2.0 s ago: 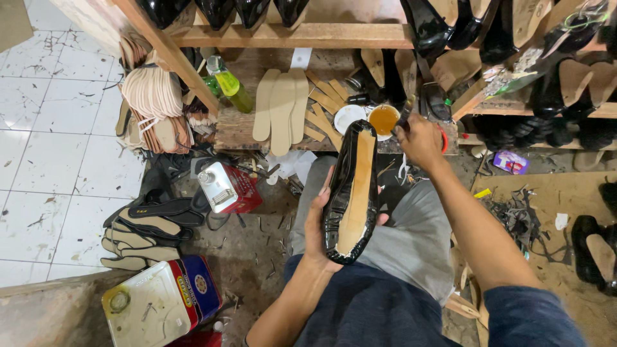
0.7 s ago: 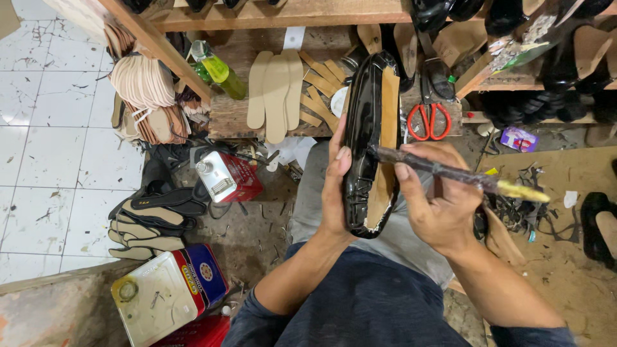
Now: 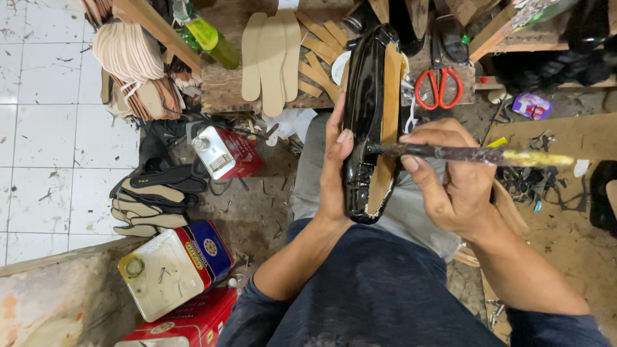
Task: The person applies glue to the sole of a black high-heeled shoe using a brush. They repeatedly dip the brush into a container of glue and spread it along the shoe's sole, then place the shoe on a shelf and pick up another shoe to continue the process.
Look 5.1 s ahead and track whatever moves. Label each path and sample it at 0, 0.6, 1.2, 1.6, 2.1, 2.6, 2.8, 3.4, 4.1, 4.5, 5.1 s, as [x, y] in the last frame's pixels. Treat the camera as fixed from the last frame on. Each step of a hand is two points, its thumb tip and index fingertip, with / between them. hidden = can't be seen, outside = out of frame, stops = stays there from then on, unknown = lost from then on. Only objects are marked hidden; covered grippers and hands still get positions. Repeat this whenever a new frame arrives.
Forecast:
glossy black shoe with tan sole: [374, 125] [373, 131] [373, 133] [372, 135] [367, 130] [372, 127] [372, 128] [369, 128] [405, 153] [426, 153] [403, 129]
dark brush with yellow-tipped handle: [468, 154] [457, 189] [444, 211] [442, 210] [413, 222] [428, 201] [425, 205] [424, 207] [582, 70] [574, 93] [515, 220]
left hand: [345, 137]/[346, 93] [346, 140]/[346, 99] [347, 139]/[350, 99] [345, 136]/[352, 101] [344, 129]/[350, 97] [347, 122]/[358, 90] [347, 122]/[358, 92] [345, 121]/[355, 92] [357, 133]/[401, 107] [418, 223]/[380, 118] [417, 186]/[375, 130]
right hand: [405, 151]/[411, 135] [401, 170]/[402, 157] [398, 182]/[394, 171] [392, 209]/[390, 176] [380, 190]/[389, 173] [403, 176]/[390, 160] [398, 182]/[389, 165] [391, 194]/[387, 169] [563, 72]/[560, 51] [565, 84]/[547, 69] [435, 174]/[448, 165]

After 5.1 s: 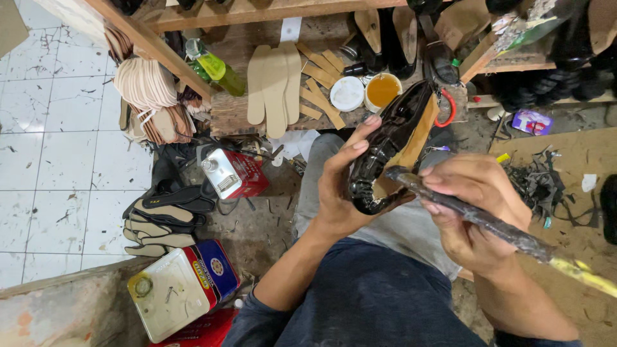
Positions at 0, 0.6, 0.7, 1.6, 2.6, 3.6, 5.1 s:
glossy black shoe with tan sole: [393, 147] [389, 146] [388, 147] [378, 149] [379, 180] [376, 175] [373, 168]
dark brush with yellow-tipped handle: [501, 229] [499, 226] [496, 224] [473, 222] [465, 147] [437, 149] [466, 144]
left hand: [411, 200]/[366, 147] [403, 192]/[367, 148] [404, 193]/[368, 149] [394, 193]/[362, 144] [399, 223]/[372, 153] [392, 211]/[376, 153] [393, 201]/[365, 150]
right hand: [425, 187]/[435, 179] [413, 195]/[424, 184] [415, 194]/[424, 183] [405, 198]/[415, 182] [388, 187]/[484, 100] [387, 188]/[449, 98] [404, 191]/[500, 109]

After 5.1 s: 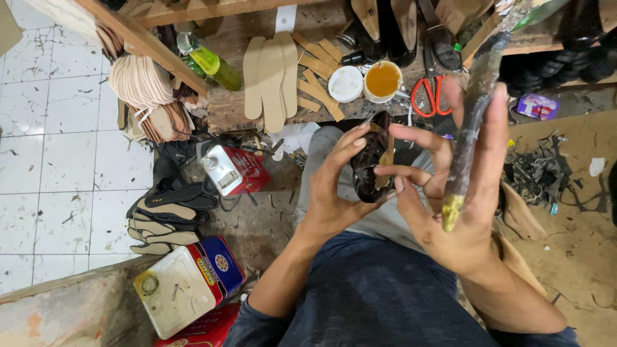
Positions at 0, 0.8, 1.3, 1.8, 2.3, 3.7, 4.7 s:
glossy black shoe with tan sole: [373, 161] [371, 164] [367, 183] [369, 173] [366, 174] [365, 166] [366, 166]
dark brush with yellow-tipped handle: [469, 133] [468, 156] [426, 167] [478, 201] [465, 179] [462, 176] [463, 198]
left hand: [395, 194]/[364, 142] [392, 199]/[362, 144] [390, 218]/[365, 152] [386, 214]/[357, 149] [387, 212]/[358, 146] [383, 201]/[351, 143] [383, 202]/[354, 144]
right hand: [405, 183]/[505, 95] [398, 184]/[511, 130] [401, 177]/[468, 130] [407, 195]/[412, 174] [397, 182]/[403, 157] [394, 186]/[398, 164] [393, 188]/[398, 164]

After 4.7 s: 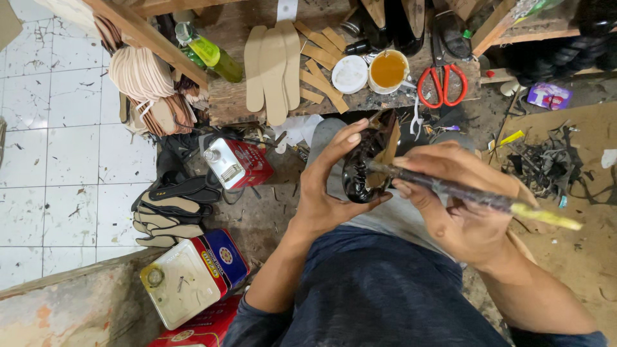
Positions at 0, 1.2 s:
glossy black shoe with tan sole: [370, 160] [375, 180]
dark brush with yellow-tipped handle: [472, 195] [480, 148]
left hand: [388, 197]/[358, 138] [391, 219]/[368, 152]
right hand: [399, 183]/[404, 159] [404, 172]/[411, 151]

